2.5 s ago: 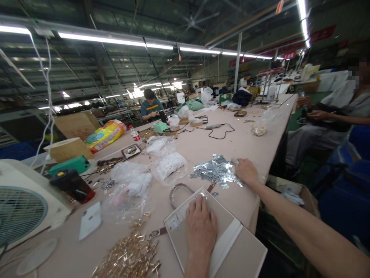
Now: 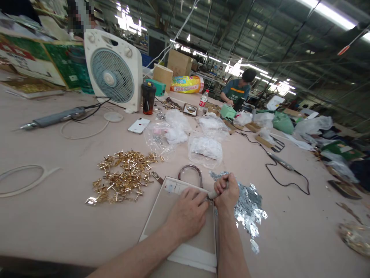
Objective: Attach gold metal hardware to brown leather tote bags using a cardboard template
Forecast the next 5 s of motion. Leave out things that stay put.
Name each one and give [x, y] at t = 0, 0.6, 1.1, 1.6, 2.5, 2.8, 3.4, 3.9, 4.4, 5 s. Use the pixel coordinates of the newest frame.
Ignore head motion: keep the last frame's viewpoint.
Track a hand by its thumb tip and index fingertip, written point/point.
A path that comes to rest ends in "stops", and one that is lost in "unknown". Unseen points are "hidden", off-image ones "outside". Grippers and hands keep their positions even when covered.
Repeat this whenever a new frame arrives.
grey cylindrical pressing tool: [216, 192] [212, 192] [211, 205] [221, 204] [215, 197] [218, 199] [221, 199] [218, 200] [217, 201] [194, 186]
left hand: [207, 212]/[210, 205] [207, 211]/[208, 205] [209, 212]/[210, 193] [214, 214]/[210, 191] [214, 215]/[210, 195] [215, 216]/[210, 192] [214, 217]/[209, 194] [209, 213]/[210, 189] [185, 207]/[189, 199] [187, 198]/[187, 199]
right hand: [231, 174]/[224, 179] [220, 172]/[216, 180] [215, 197]/[210, 204] [238, 195]/[228, 202] [226, 182]/[218, 191] [237, 187]/[228, 194] [235, 184]/[228, 195] [236, 184]/[232, 193] [233, 182]/[228, 189] [206, 162]/[202, 171]

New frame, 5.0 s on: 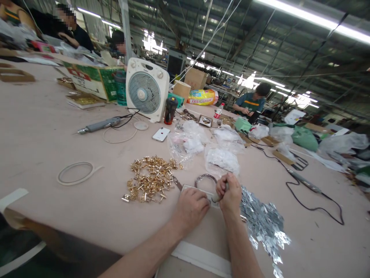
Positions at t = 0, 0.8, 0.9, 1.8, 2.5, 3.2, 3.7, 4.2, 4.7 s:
grey cylindrical pressing tool: [219, 195] [217, 194] [215, 194] [218, 204] [219, 205] [212, 195] [216, 199] stops
left hand: [210, 206]/[209, 206] [210, 204]/[209, 203] [208, 204]/[209, 199] [208, 205]/[213, 198] [209, 202]/[214, 197] [207, 202]/[211, 200] [208, 204]/[212, 195] stops
right hand: [230, 173]/[226, 182] [224, 174]/[221, 183] [224, 174]/[222, 184] [218, 196]/[215, 204] [231, 206]/[221, 212] [222, 181]/[214, 192] [230, 186]/[223, 195] [223, 180]/[219, 193] [224, 178]/[221, 191]

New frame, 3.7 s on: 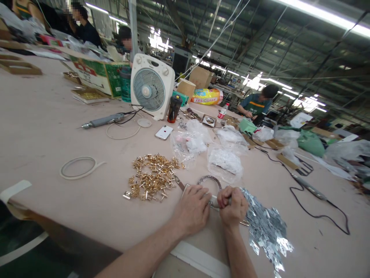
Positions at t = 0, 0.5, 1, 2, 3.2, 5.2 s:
grey cylindrical pressing tool: [219, 202] [215, 201] [216, 201] [233, 198] [209, 197] [210, 200]
left hand: [210, 206]/[214, 197] [210, 206]/[213, 200] [210, 206]/[214, 198] [209, 208]/[212, 192] [208, 207]/[213, 194] [214, 215]/[212, 199]
right hand: [234, 189]/[226, 198] [227, 183]/[222, 195] [228, 180]/[224, 193] [247, 183]/[241, 193] [208, 181]/[208, 194] [219, 182]/[216, 195]

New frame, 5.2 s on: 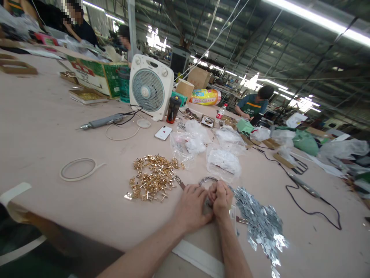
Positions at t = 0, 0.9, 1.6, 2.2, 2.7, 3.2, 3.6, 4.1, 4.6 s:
grey cylindrical pressing tool: [211, 200] [222, 199] [203, 188] [198, 188] [195, 197] [201, 198] [195, 199] [195, 196] [195, 193]
left hand: [214, 214]/[213, 199] [191, 197]/[194, 181] [192, 198]/[196, 187] [192, 197]/[198, 187] [198, 209]/[200, 198] [202, 209]/[199, 196] [198, 201]/[200, 195] [200, 208]/[197, 192] [201, 206]/[197, 192]
right hand: [219, 183]/[216, 195] [238, 185]/[233, 190] [214, 166]/[209, 174] [204, 166]/[201, 174] [199, 184]/[196, 195] [214, 185]/[207, 194] [196, 188]/[193, 201] [205, 180]/[200, 192] [202, 176]/[199, 190]

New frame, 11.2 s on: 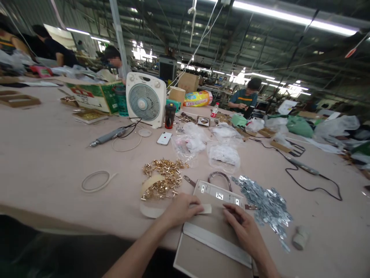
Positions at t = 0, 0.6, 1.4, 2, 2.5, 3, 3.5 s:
wide masking tape roll: [155, 198] [157, 209] [159, 206] [159, 208] [163, 211] stops
left hand: [203, 208]/[202, 210] [205, 210]/[209, 205] [206, 209]/[209, 209] [205, 205]/[208, 208] [206, 201]/[208, 205] stops
right hand: [226, 211]/[223, 206] [208, 209]/[204, 208] [210, 209]/[208, 211] [210, 206]/[208, 209] [247, 202]/[245, 200] [246, 198]/[244, 203] [242, 196]/[242, 202]

